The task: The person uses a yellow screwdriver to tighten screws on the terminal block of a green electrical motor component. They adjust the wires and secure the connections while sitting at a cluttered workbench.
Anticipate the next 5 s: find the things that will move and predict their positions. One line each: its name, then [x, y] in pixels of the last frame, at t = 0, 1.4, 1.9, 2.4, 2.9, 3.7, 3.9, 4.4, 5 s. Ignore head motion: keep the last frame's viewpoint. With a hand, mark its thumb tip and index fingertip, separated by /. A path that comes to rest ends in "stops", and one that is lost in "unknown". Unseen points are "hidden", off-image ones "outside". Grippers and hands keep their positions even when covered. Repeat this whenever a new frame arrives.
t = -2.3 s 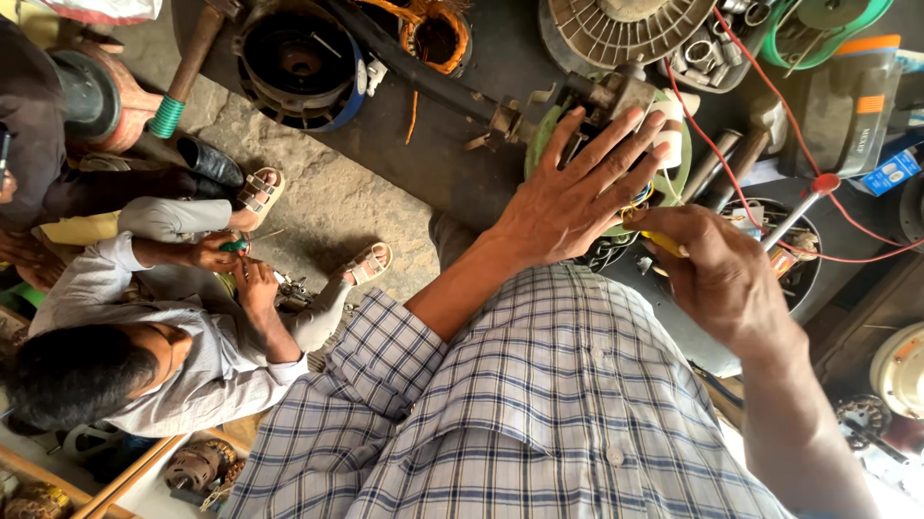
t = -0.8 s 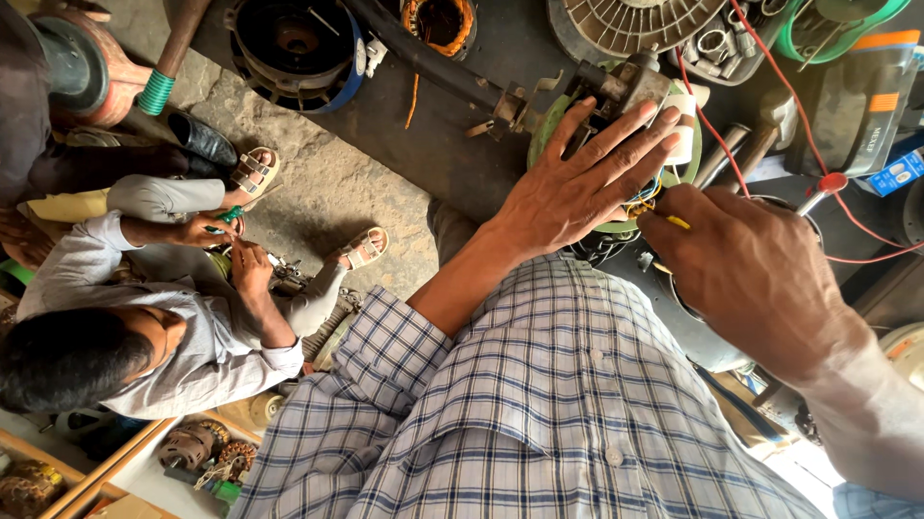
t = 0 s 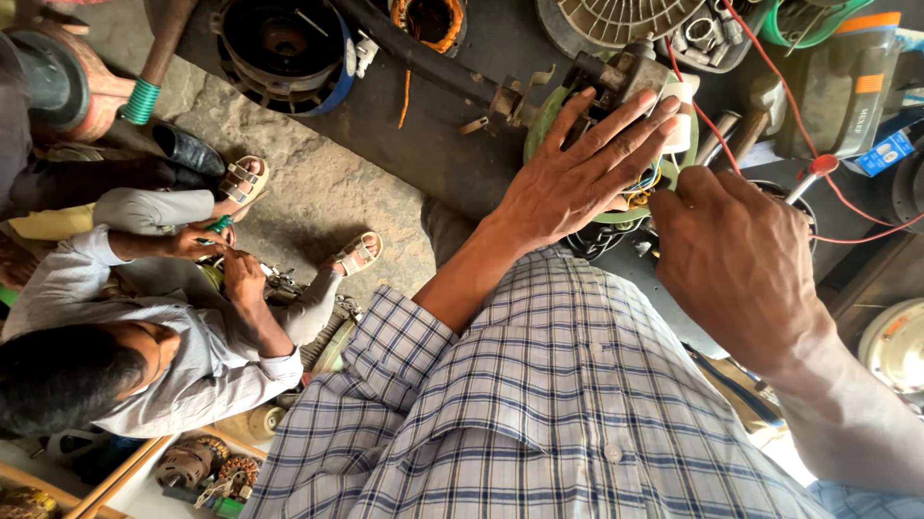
yellow screwdriver: hidden hidden [716, 219] [745, 296] [675, 259] [657, 207] [654, 207] [656, 198] [645, 186]
left hand: [634, 213]/[670, 129] [630, 211]/[666, 129] [626, 218]/[665, 131] [618, 194]/[663, 128] [602, 181]/[661, 129] [578, 178]/[660, 133] stops
right hand: [678, 226]/[678, 228] [683, 220]/[683, 214] [697, 222]/[736, 224] [721, 277]/[736, 254] [663, 262]/[657, 223] [669, 219]/[667, 202] [660, 219]/[664, 199] [653, 206]/[664, 191] [638, 203]/[653, 177]

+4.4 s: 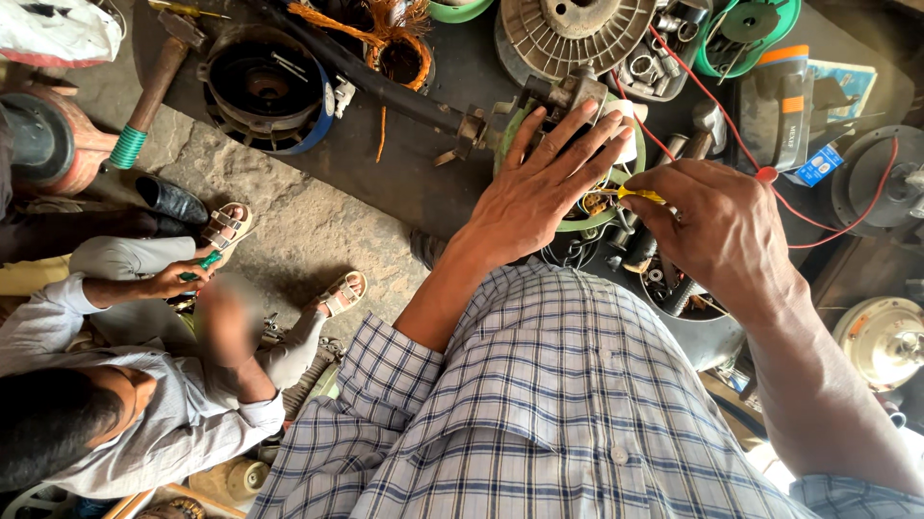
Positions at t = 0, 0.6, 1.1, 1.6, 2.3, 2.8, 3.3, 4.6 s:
yellow screwdriver: [630, 193] [619, 183] [632, 183] [656, 192] [629, 197] [621, 191] [617, 182] [702, 203]
left hand: [555, 182]/[627, 133] [556, 183]/[627, 130] [565, 181]/[622, 128] [578, 189]/[620, 125] [585, 207]/[616, 124] [559, 187]/[620, 124] stops
right hand: [627, 201]/[636, 187] [613, 199]/[625, 174] [640, 197]/[637, 175] [657, 204]/[666, 182] [632, 207]/[646, 188] [622, 204]/[634, 186] [622, 195]/[628, 180] [715, 210]/[721, 197]

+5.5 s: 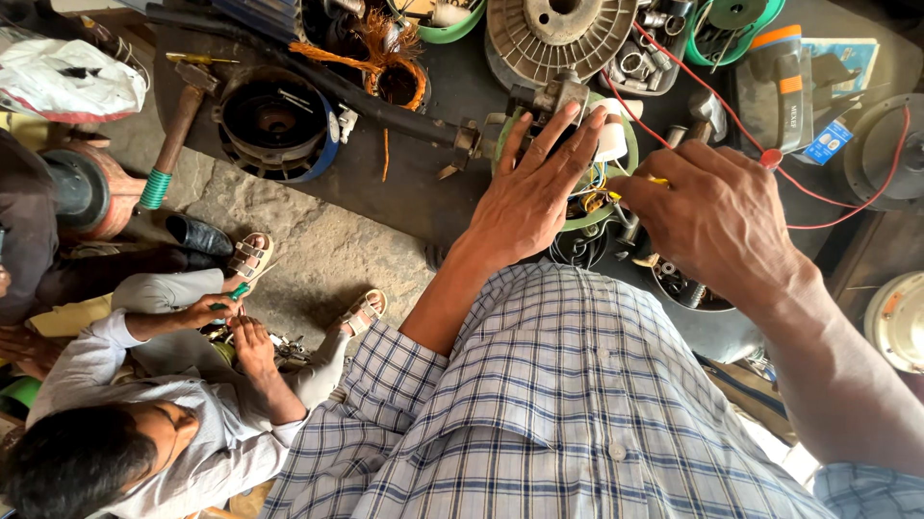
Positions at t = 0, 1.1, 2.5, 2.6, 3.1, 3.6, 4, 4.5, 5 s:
yellow screwdriver: [647, 182] [620, 162] [772, 215] [772, 243] [619, 263] [610, 255] [613, 255] [663, 247] [704, 197]
yellow motor lead wires: [653, 200] [653, 200] [653, 200] [653, 200] [653, 200] [672, 210] [666, 210] [628, 216] [633, 217]
left hand: [559, 186]/[597, 125] [561, 181]/[598, 122] [568, 205]/[613, 128] [569, 209]/[614, 130] [601, 231]/[650, 159] [673, 225]/[698, 206] [671, 217]/[675, 220] [628, 212]/[620, 216] [624, 202]/[626, 215]
right hand: [642, 205]/[617, 186] [624, 186]/[603, 174] [762, 224]/[777, 216] [762, 246]/[776, 239] [610, 276]/[612, 265] [596, 253]/[612, 233] [600, 265]/[608, 248] [631, 261]/[654, 239] [631, 225]/[687, 202]

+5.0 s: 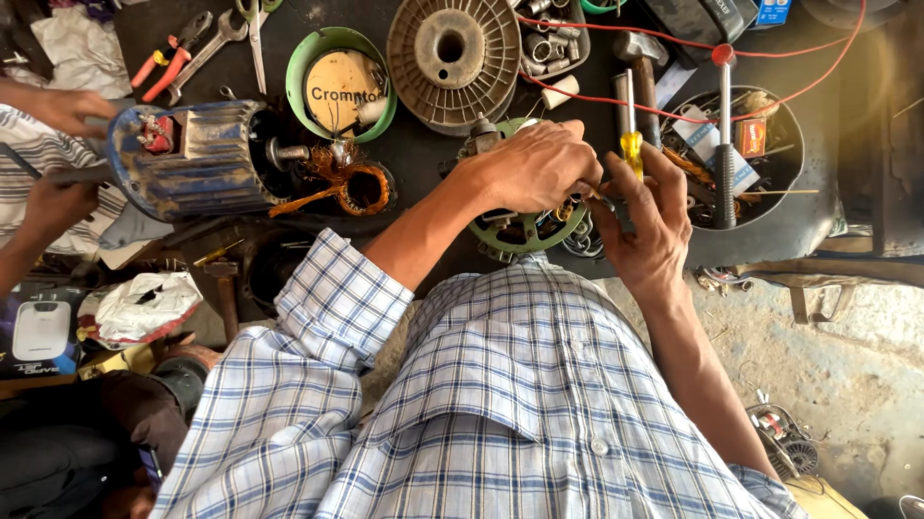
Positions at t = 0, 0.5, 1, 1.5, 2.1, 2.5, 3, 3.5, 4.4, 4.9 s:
yellow screwdriver: [631, 141] [620, 144] [620, 143] [647, 135] [634, 228] [605, 247] [626, 227] [610, 212] [589, 195] [594, 205]
yellow motor lead wires: [592, 190] [593, 181] [597, 175] [601, 173] [611, 160] [611, 173] [611, 172] stops
left hand: [575, 184]/[587, 191] [582, 186]/[589, 186] [601, 184]/[597, 176] [594, 169]/[594, 172] [615, 162]/[612, 161] [605, 170]/[601, 173] [603, 163]/[609, 166] [603, 163]/[608, 164] [604, 177]/[606, 160] [606, 172]/[607, 167]
right hand: [592, 199]/[615, 157] [600, 197]/[606, 159] [612, 188]/[608, 158] [617, 183]/[636, 142] [630, 231]/[649, 218] [600, 254]/[606, 237] [620, 231]/[630, 222] [610, 219]/[622, 202] [591, 207]/[607, 178] [603, 207]/[609, 182]

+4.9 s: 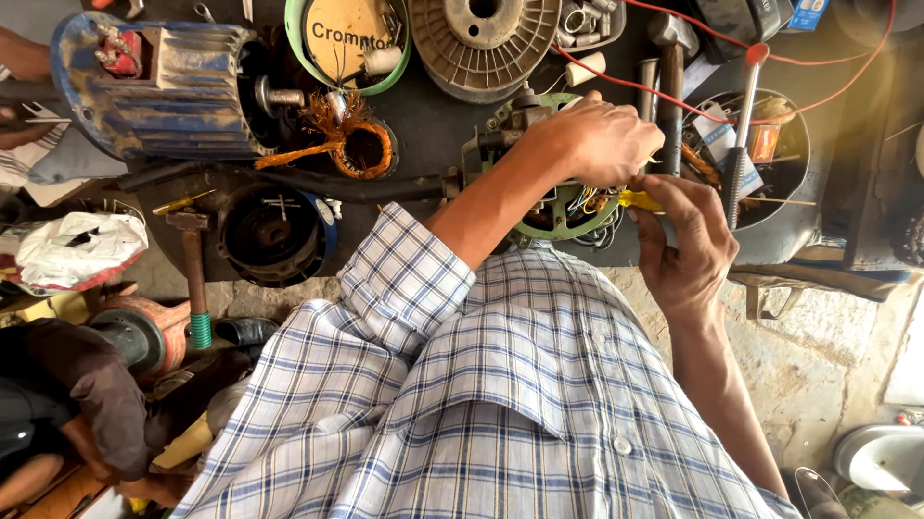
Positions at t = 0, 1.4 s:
yellow screwdriver: [632, 199] [613, 197]
right hand: [638, 202]/[656, 177] [610, 201]/[616, 179]

